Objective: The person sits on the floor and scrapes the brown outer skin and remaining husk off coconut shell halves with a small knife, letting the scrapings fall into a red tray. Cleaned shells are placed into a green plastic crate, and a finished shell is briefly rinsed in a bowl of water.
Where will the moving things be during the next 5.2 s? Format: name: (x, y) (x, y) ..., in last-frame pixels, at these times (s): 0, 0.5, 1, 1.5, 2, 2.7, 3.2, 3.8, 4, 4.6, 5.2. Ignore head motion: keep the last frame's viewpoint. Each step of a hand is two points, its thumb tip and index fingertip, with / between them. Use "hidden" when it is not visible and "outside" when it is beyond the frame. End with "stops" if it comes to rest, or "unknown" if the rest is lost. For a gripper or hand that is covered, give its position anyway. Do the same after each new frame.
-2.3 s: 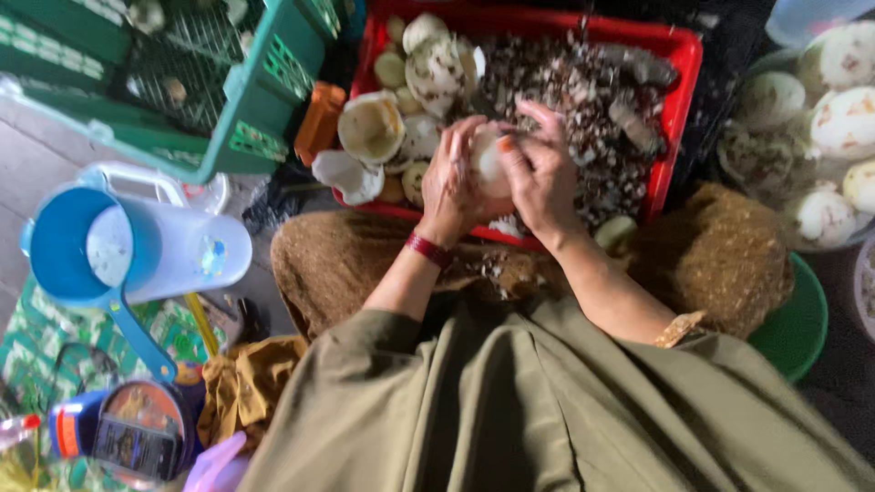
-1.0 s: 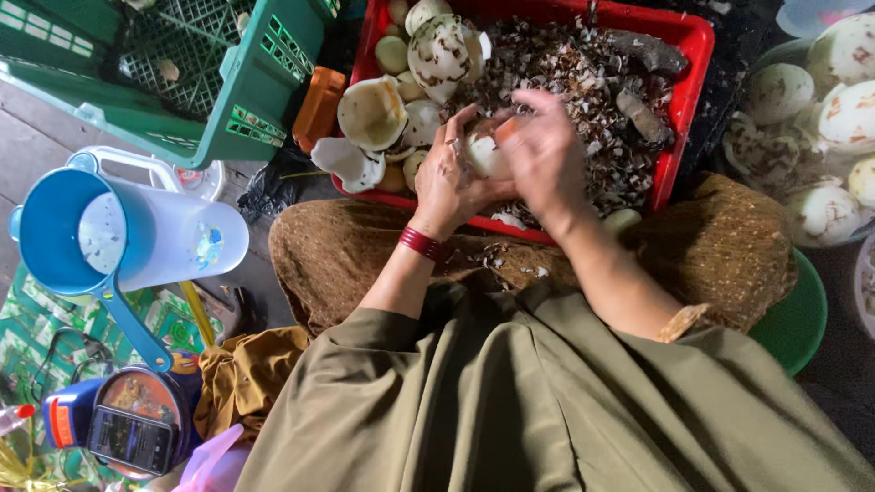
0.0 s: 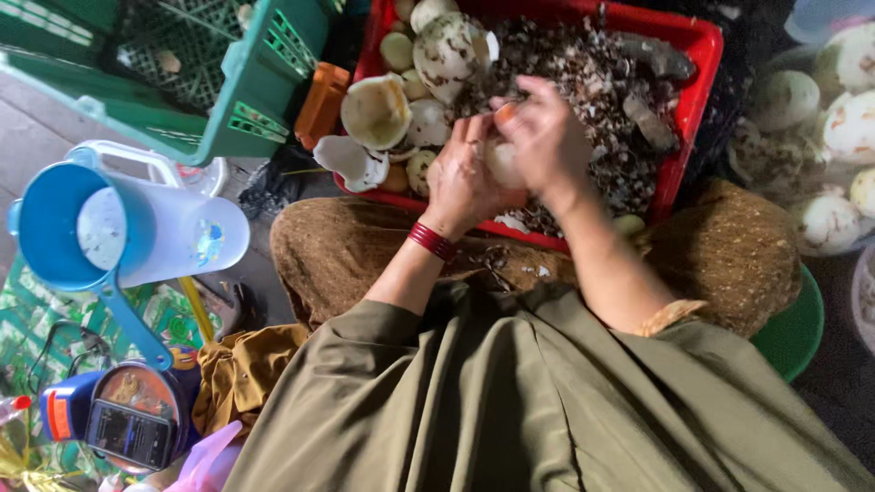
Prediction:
small black-handled knife: (506, 100) (505, 90) (504, 80) (514, 92) (505, 76) (476, 125) (489, 104) (508, 81) (529, 111) (517, 108) (512, 97)
left hand: (521, 189)/(503, 121) (524, 184)/(490, 116) (519, 196)/(497, 121) (518, 202)/(509, 120) (524, 186)/(497, 118) (528, 187)/(499, 113) (517, 166)/(489, 103) (520, 193)/(496, 118) (524, 194)/(501, 116) (519, 185)/(498, 122) (521, 182)/(486, 114)
right hand: (505, 134)/(500, 126) (523, 136)/(518, 128) (514, 113)/(501, 113) (520, 118)/(506, 118) (515, 100)/(498, 106) (505, 146)/(505, 124) (518, 146)/(519, 129) (507, 117)/(494, 116) (514, 127)/(510, 121) (506, 129)/(501, 125) (512, 109)/(501, 108)

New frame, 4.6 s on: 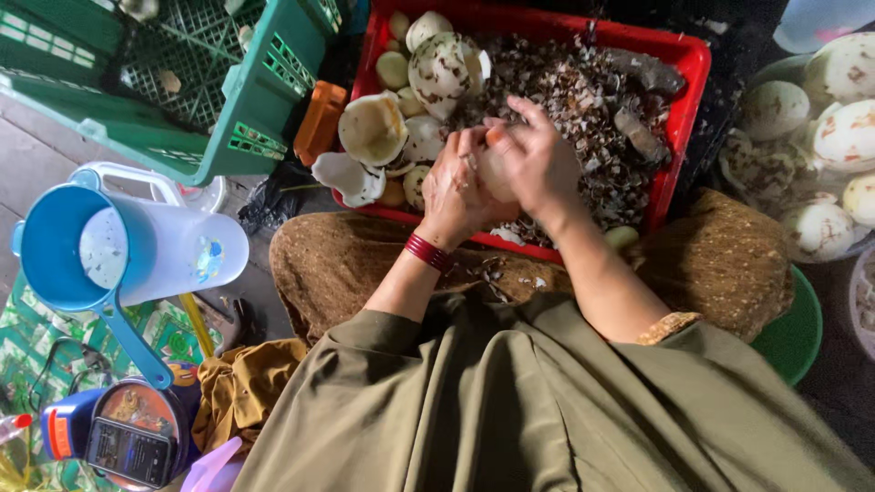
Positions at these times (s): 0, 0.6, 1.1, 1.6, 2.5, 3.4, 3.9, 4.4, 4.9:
small black-handled knife: (509, 123) (504, 113) (500, 104) (504, 102) (496, 99) (515, 101) (518, 130) (499, 99) (502, 105)
left hand: (513, 198)/(491, 138) (515, 196)/(479, 130) (514, 209)/(490, 132) (505, 199)/(500, 123) (517, 203)/(490, 132) (506, 181)/(495, 124) (520, 191)/(489, 126) (513, 201)/(490, 132) (508, 204)/(500, 134)
right hand: (499, 144)/(494, 140) (504, 125)/(493, 123) (504, 124)/(491, 134) (518, 122)/(502, 131) (506, 122)/(496, 127) (530, 134)/(517, 134) (516, 127)/(517, 109) (507, 125)/(494, 132) (530, 115)/(508, 116)

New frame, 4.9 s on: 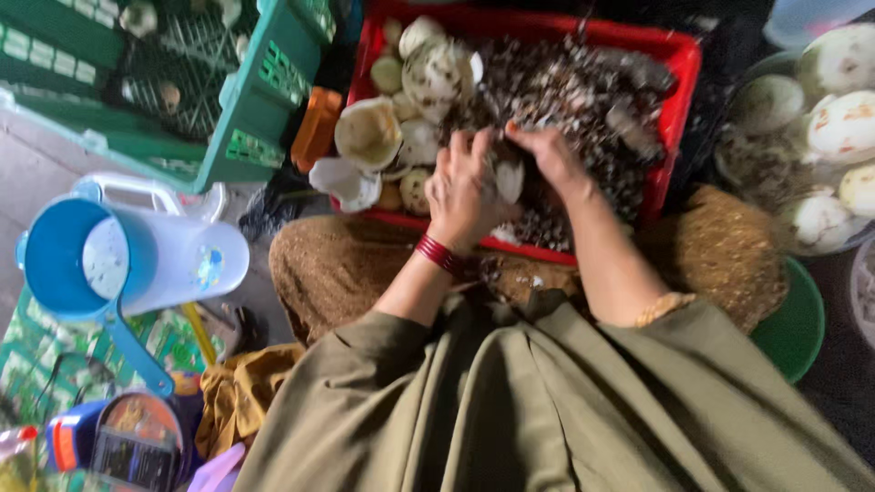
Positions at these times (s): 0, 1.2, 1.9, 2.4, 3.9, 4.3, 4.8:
white peeled coconut: (503, 178) hidden (498, 171) (479, 164) stops
small black-handled knife: (495, 109) (464, 126) hidden hidden (495, 96) (527, 131) (448, 172)
left hand: (503, 205)/(493, 137) (508, 178)/(482, 131) (507, 204)/(485, 129) (509, 186)/(476, 128) (508, 199)/(479, 132) (509, 192)/(474, 126) (506, 179)/(483, 131)
right hand: (522, 118)/(501, 119) (495, 152)/(494, 142) (497, 121)/(486, 128) (483, 130)/(485, 115) (504, 133)/(495, 136) (512, 146)/(509, 132) (475, 174)/(479, 154)

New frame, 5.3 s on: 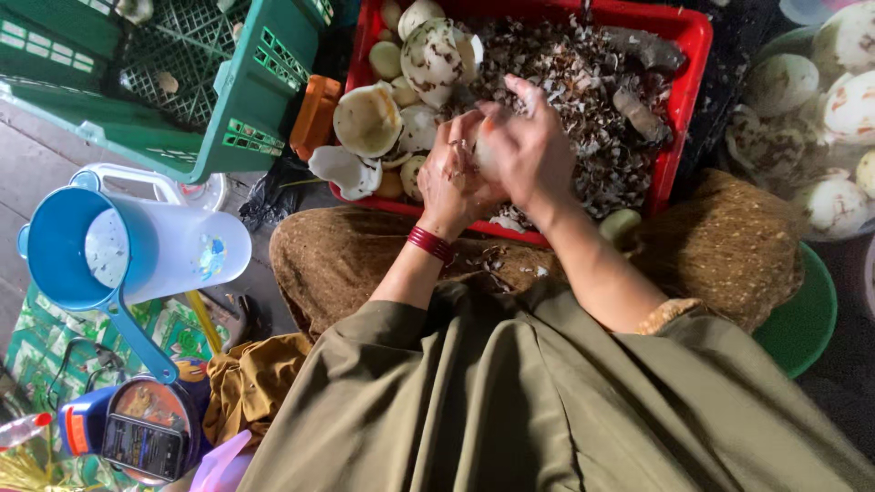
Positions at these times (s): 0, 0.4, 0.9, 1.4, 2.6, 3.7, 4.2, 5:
small black-handled knife: (472, 100) (539, 108) (519, 116) (465, 139) (502, 84) (534, 76) (521, 85) (535, 78)
left hand: (515, 180)/(482, 117) (516, 192)/(485, 112) (519, 189)/(485, 121) (517, 180)/(485, 120) (511, 181)/(486, 116) (508, 183)/(450, 103) (492, 178)/(489, 110) (503, 199)/(458, 103)
right hand: (486, 140)/(487, 128) (539, 104)/(516, 108) (508, 127)/(499, 122) (496, 150)/(496, 133) (506, 110)/(492, 104) (534, 101)/(518, 103) (528, 107)/(517, 120) (528, 103)/(514, 107)

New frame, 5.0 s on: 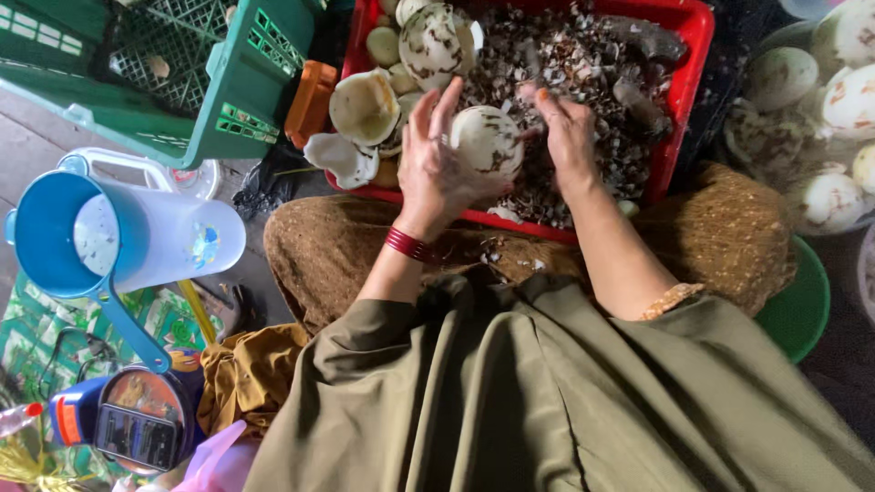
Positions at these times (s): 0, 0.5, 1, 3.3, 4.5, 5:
small black-handled knife: (535, 68) (520, 93) (516, 100) hidden (535, 95) (535, 95)
left hand: (500, 191)/(456, 92) (513, 172)/(472, 110) (509, 160)/(471, 107) (422, 8)/outside unknown
right hand: (527, 94)/(512, 98) (516, 114)/(509, 103) (499, 107)/(499, 98) outside (581, 76)/(579, 55) outside

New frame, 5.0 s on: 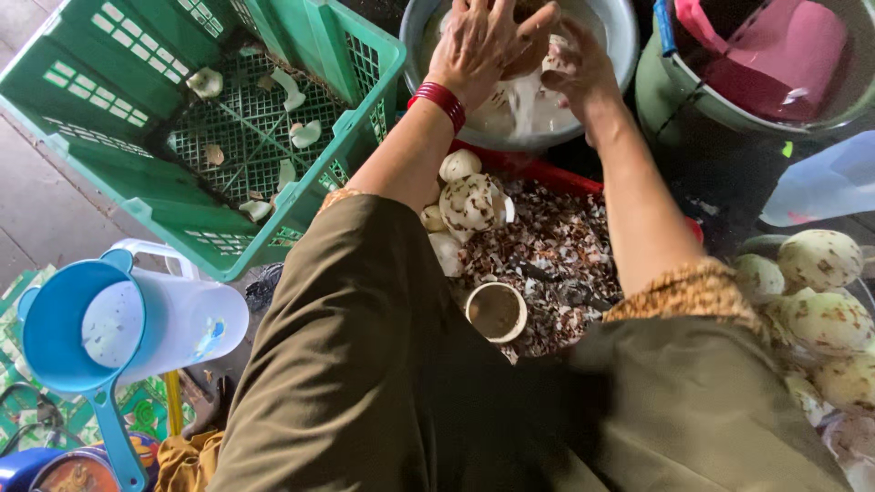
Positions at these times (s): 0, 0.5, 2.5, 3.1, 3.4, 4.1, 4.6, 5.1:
small black-handled knife: (567, 286) (567, 286) (567, 286) (567, 286) (567, 286) (587, 336) (539, 326) (526, 328)
brown unpeeled coconut: (526, 46) (545, 34) (548, 35) (500, 301) (502, 313) (496, 305) (497, 316) (492, 301)
left hand: (500, 44)/outside (498, 32)/(510, 12) (538, 65)/outside (504, 339)/(491, 261) (509, 359)/(499, 287) (501, 350)/(466, 255) (513, 360)/(480, 268) (514, 340)/(494, 275)
right hand: (545, 83)/(565, 23) (550, 59)/(550, 34) (533, 57)/outside (536, 314)/(500, 273) (631, 259)/(624, 241) (581, 296)/(576, 271) (535, 292)/(522, 275) (513, 287)/(507, 276)

